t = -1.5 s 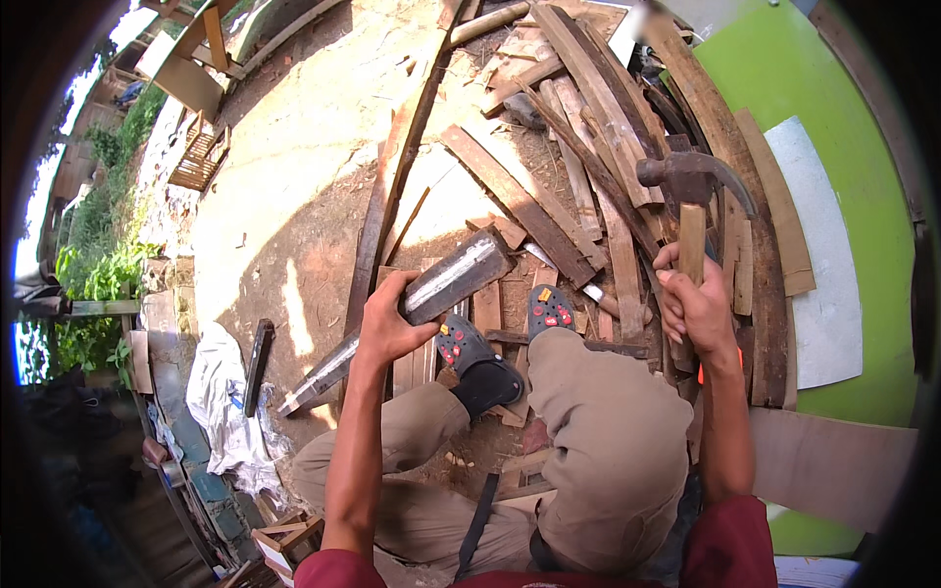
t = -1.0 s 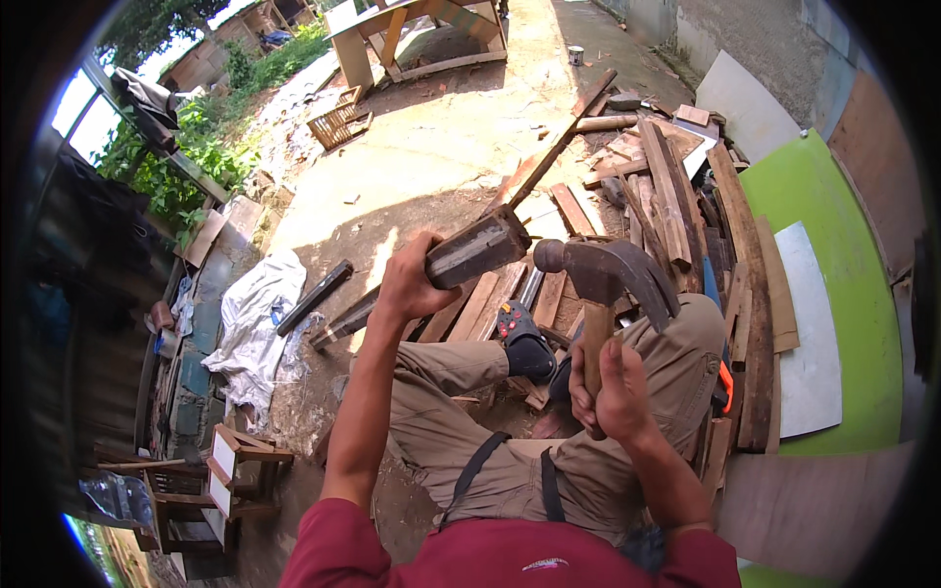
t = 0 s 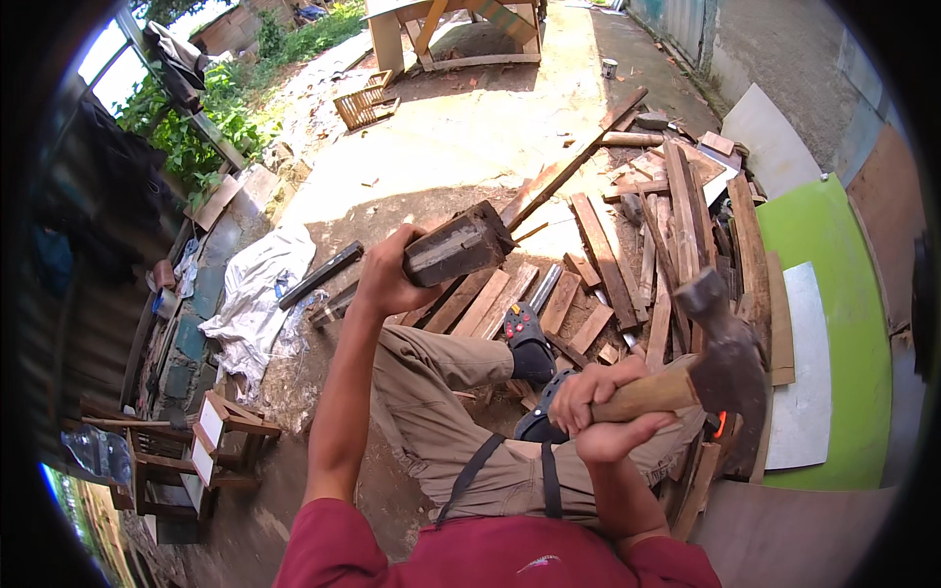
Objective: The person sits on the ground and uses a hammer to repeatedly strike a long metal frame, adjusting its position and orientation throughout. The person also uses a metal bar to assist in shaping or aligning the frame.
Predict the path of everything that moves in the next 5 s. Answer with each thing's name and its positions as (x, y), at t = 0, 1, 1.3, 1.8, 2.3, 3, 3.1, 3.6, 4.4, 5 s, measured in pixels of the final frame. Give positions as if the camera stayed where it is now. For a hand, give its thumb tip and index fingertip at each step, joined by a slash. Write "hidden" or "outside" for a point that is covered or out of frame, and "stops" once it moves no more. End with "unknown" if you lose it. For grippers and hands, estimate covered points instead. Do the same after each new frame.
claw hammer with wooden handle: (684, 385) (635, 317) (552, 342) (549, 358) (581, 349) (667, 357) (652, 355) (604, 377) (704, 335) (665, 364)
dark wooden beam with metal rail: (400, 270) (394, 258) (399, 263) (360, 240) (396, 249) (467, 313) (467, 318) (470, 326) (467, 334) (477, 303)
left hand: (437, 282)/(425, 242) (434, 265)/(420, 226) (436, 272)/(421, 233) (387, 254)/(376, 215) (412, 276)/(427, 226) (493, 331)/(523, 313) (498, 334)/(526, 319) (506, 348)/(533, 326) (505, 366)/(526, 327) (551, 315)/(550, 288)
right hand: (653, 401)/(576, 390) (630, 346)/(565, 342) (547, 384)/(516, 361) (530, 393)/(495, 353) (534, 368)/(531, 341) (644, 373)/(667, 351) (638, 371)/(654, 346) (621, 380)/(605, 352) (707, 339)/(703, 320) (651, 364)/(655, 370)

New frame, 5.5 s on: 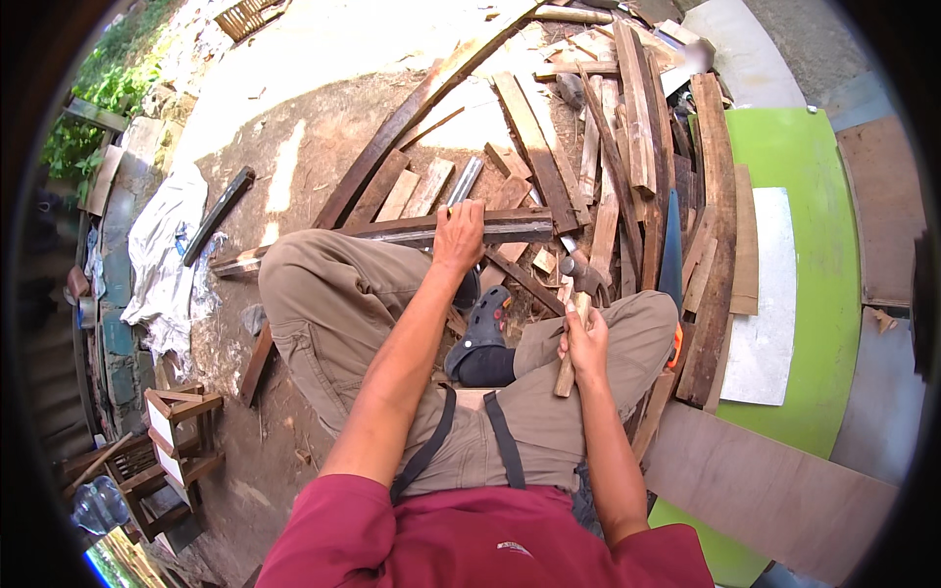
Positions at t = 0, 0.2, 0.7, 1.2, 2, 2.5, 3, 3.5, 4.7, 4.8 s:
claw hammer with wooden handle: (579, 309) (580, 305) (586, 305) (583, 309) (581, 311) (575, 309) (561, 291) (573, 302) (563, 299) (566, 297)
dark wooden beam with metal rail: (394, 235) (391, 236) (399, 240) (402, 240) (412, 241) (369, 251) (383, 248) (390, 249) (420, 261) (415, 264)
left hand: (475, 232)/(479, 205) (479, 241)/(481, 206) (485, 251)/(471, 216) (498, 253)/(490, 223) (481, 248)/(478, 225) (429, 257)/(435, 225) (468, 266)/(473, 239) (470, 259)/(473, 227) (452, 273)/(445, 259) (454, 272)/(448, 260)
right hand: (569, 305)/(571, 309) (572, 303)/(573, 310) (575, 299)/(574, 305) (574, 307)/(575, 310) (566, 315)/(568, 310) (565, 312)/(567, 313) (552, 299)/(553, 296) (562, 310)/(564, 309) (551, 302)/(553, 297) (553, 300)/(555, 296)

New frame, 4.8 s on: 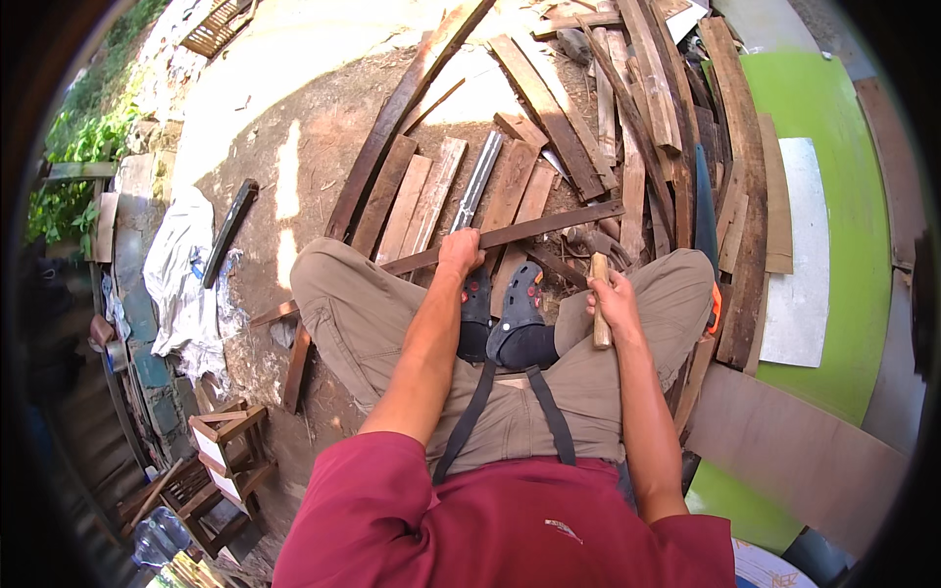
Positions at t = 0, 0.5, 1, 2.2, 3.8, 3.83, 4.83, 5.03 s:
claw hammer with wooden handle: (600, 272) (599, 270) (560, 272) (600, 196) (624, 203) (624, 198) (622, 192) (617, 191)
left hand: (479, 253)/(471, 241) (461, 258)/(438, 224) (484, 277)/(466, 265) (558, 203)/(543, 203) (578, 208)/(568, 219) (573, 206)/(563, 218) (529, 206)/(509, 186) (526, 206)/(510, 187)
right hand: (587, 277)/(588, 271) (587, 280)/(587, 271) (558, 279)/(558, 275) (608, 192)/(600, 200) (648, 177)/(639, 197) (648, 177)/(639, 197) (639, 184)/(648, 197) (638, 186)/(647, 200)

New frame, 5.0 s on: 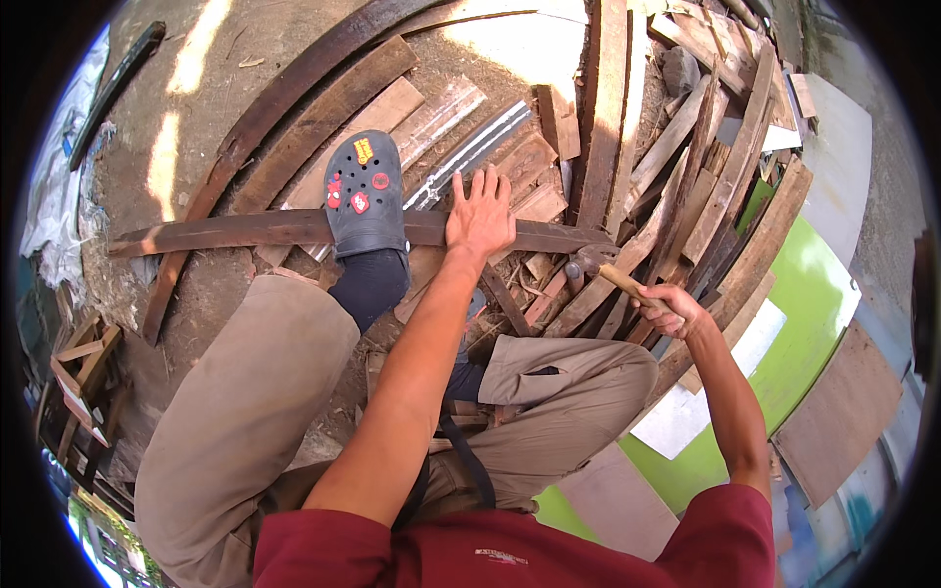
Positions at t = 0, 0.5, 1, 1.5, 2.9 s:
right hand: (641, 293)/(638, 311) (637, 291)/(632, 305) (635, 293)/(628, 310) (629, 293)/(625, 305) (614, 283)/(597, 290)

